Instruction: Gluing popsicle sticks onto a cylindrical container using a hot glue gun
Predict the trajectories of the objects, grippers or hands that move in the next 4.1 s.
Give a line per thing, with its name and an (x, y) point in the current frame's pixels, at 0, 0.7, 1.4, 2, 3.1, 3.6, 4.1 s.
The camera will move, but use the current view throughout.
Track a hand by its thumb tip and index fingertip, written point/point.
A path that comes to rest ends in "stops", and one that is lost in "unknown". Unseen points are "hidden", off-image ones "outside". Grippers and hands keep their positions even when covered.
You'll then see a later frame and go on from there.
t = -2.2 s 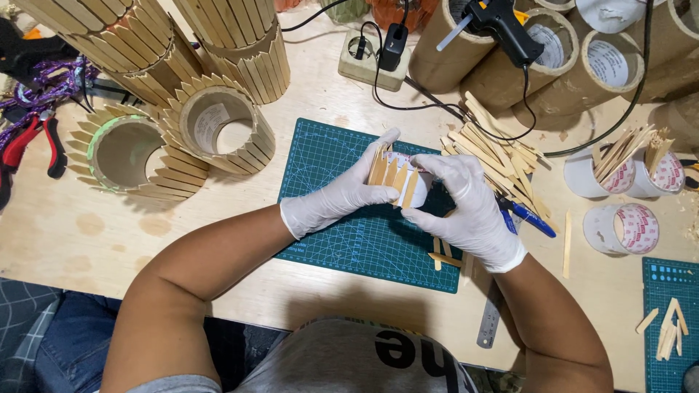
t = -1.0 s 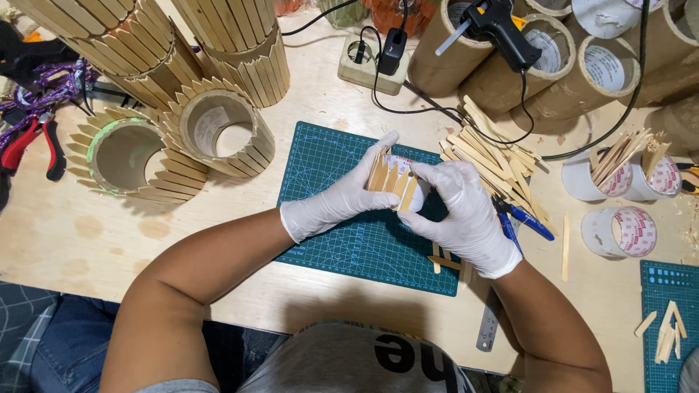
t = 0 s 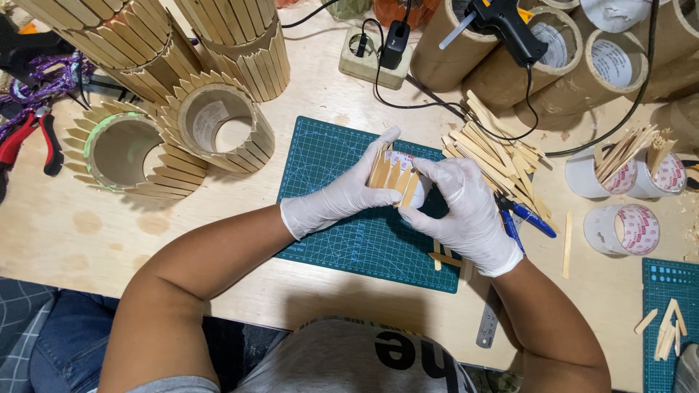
black hot glue gun: (509, 25) (509, 25) (509, 25) (509, 25) (580, 38) (466, 223) (464, 225)
short pointed popsicle stick: (410, 190) (410, 189) (404, 186) (402, 184) (402, 177) stops
right hand: (397, 209)/(413, 160) (398, 207)/(413, 159) (402, 206)/(424, 155) (399, 207)/(406, 166) (555, 85)/(545, 62) (441, 232)/(451, 226) (445, 230)/(449, 228)

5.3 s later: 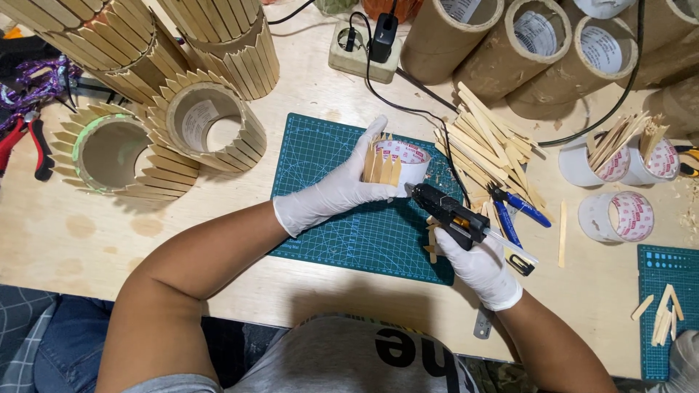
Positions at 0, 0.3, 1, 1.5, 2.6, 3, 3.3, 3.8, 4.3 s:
black hot glue gun: (448, 213) (448, 213) (448, 212) (447, 214) outside (483, 7) stops
short pointed popsicle stick: hidden hidden hidden hidden hidden hidden (440, 214) (449, 184) (429, 200)
short pointed popsicle stick: hidden hidden hidden hidden hidden hidden hidden (444, 189) (436, 202)
left hand: (399, 202)/(385, 125) (399, 202)/(386, 126) (398, 199)/(384, 125) (399, 204)/(386, 130) (395, 197)/(375, 118) (398, 200)/(382, 126) (400, 201)/(383, 125) (392, 194)/(375, 119) (389, 192)/(374, 119)
right hand: (432, 223)/(434, 227) (427, 227)/(426, 224) (430, 224)/(434, 224) (425, 226)/(429, 225) (491, 12)/outside (454, 196)/(444, 192) (448, 215)/(446, 208) (461, 184)/(450, 173) (449, 191)/(436, 189)

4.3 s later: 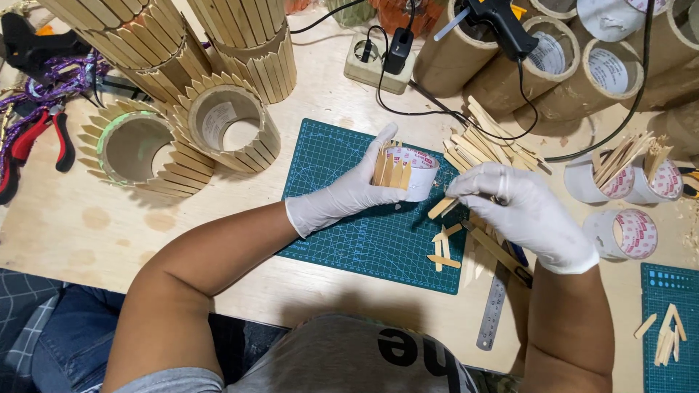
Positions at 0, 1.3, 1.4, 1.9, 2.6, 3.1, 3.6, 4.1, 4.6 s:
short pointed popsicle stick: (441, 206) (419, 183) (417, 181) (416, 179) (411, 183) (412, 183) (413, 183) (413, 183) (418, 174)
left hand: (403, 197)/(389, 126) (407, 205)/(395, 133) (404, 200)/(392, 130) (407, 197)/(392, 127) (407, 190)/(395, 127) (409, 192)/(397, 129) (409, 193)/(396, 130) (409, 190)/(397, 130) (401, 176)/(391, 123)
right hand: (462, 199)/(449, 196) (420, 182)/(422, 158) (413, 203)/(422, 147) (407, 201)/(418, 149) (395, 202)/(410, 148) (395, 202)/(411, 153) (392, 201)/(413, 157) (395, 201)/(412, 155) (412, 207)/(427, 143)

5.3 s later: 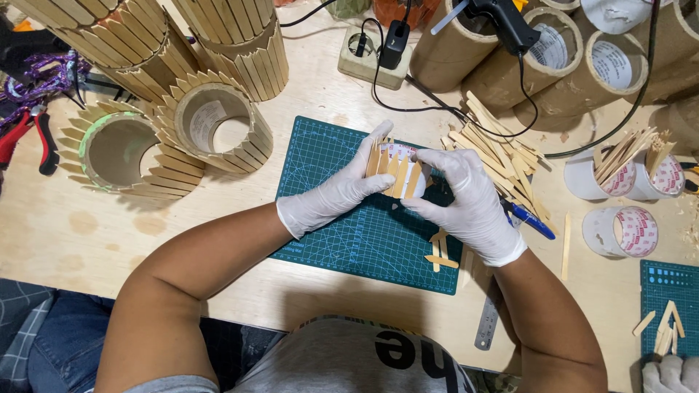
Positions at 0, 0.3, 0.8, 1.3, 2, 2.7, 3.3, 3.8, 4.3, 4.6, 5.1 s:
black hot glue gun: (503, 19) (503, 19) (503, 19) (503, 19) (503, 19) (503, 19) (503, 19) (497, 13) (535, 149) (495, 215) (464, 232)
short pointed popsicle stick: (400, 179) (400, 181) (402, 180) (400, 180) (399, 183) (399, 182) (388, 173) (393, 172) (389, 165) (390, 179) (388, 173)
short pointed popsicle stick: (413, 180) (412, 182) (411, 184) (410, 184) (409, 185) (408, 184) (398, 176) (402, 174) (399, 167) (399, 181) (397, 175)
left hand: (398, 180)/(389, 123) (398, 182)/(390, 124) (399, 184)/(390, 123) (400, 186)/(390, 124) (399, 188)/(391, 125) (398, 186)/(391, 125) (399, 204)/(386, 123) (401, 199)/(384, 120) (398, 191)/(381, 116) (399, 207)/(384, 117) (399, 202)/(383, 117)
right hand: (404, 201)/(418, 152) (402, 203)/(416, 154) (402, 204)/(417, 155) (402, 204)/(416, 156) (400, 206)/(414, 160) (401, 209)/(413, 156) (404, 203)/(411, 149) (490, 20)/outside (531, 182)/(518, 138) (455, 240)/(450, 227) (434, 250)/(432, 255)

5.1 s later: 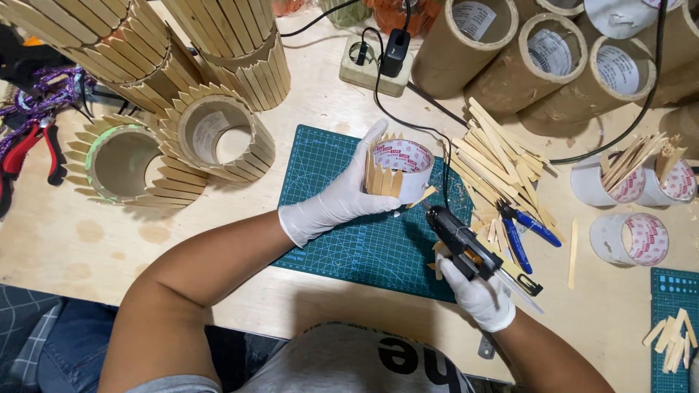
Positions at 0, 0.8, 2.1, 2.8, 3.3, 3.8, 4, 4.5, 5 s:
black hot glue gun: (463, 242) (453, 228) (451, 226) (450, 226) (449, 228) (451, 234) (484, 194) (499, 10) (510, 26)
left hand: (399, 212)/(383, 126) (399, 209)/(384, 130) (400, 210)/(386, 131) (401, 211)/(387, 132) (400, 209)/(385, 131) (399, 207)/(378, 125) (398, 207)/(377, 126) (398, 206)/(378, 126) (398, 194)/(375, 123)
right hand: (436, 258)/(434, 263) (436, 246)/(428, 245) (436, 242)/(425, 228) (435, 242)/(427, 232) (438, 240)/(429, 231) (450, 257)/(450, 237) (481, 202)/(476, 161) (516, 44)/(539, 8) (423, 208)/(420, 200)

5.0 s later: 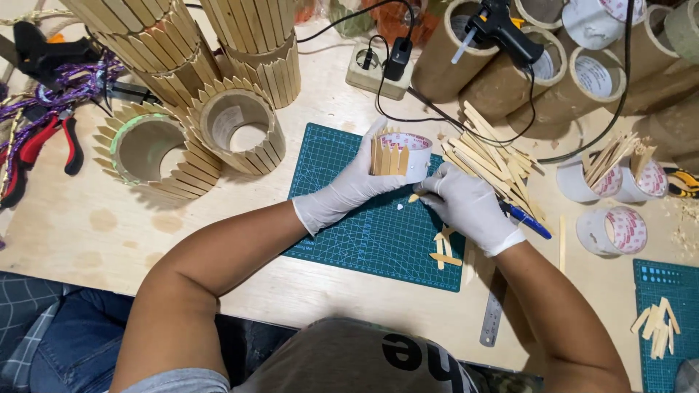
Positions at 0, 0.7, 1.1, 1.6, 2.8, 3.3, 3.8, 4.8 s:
white tape-roll cylinder partly covered with sticks: (401, 156) (405, 162) (405, 163) (406, 164) (408, 176) stops
short pointed popsicle stick: (394, 160) (396, 167) (396, 169) (396, 169) (405, 185) (400, 174) stops
short pointed popsicle stick: (403, 162) (404, 168) (406, 170) (405, 171) (415, 188) (408, 177) stops
short pointed popsicle stick: (418, 195) (443, 174) (420, 182) (431, 186) (424, 190) (416, 174) stops
left hand: (405, 182)/(382, 120) (405, 191)/(388, 125) (404, 193)/(390, 126) (403, 193)/(390, 127) (409, 210)/(405, 137) (406, 198)/(398, 130) (406, 198)/(399, 130) (401, 204)/(399, 131)
right hand: (426, 200)/(423, 193) (440, 178)/(453, 152) (432, 177)/(436, 169) (448, 182)/(447, 175) (438, 178)/(433, 177) (412, 198)/(428, 155) (406, 202)/(430, 156) (408, 198)/(443, 154)

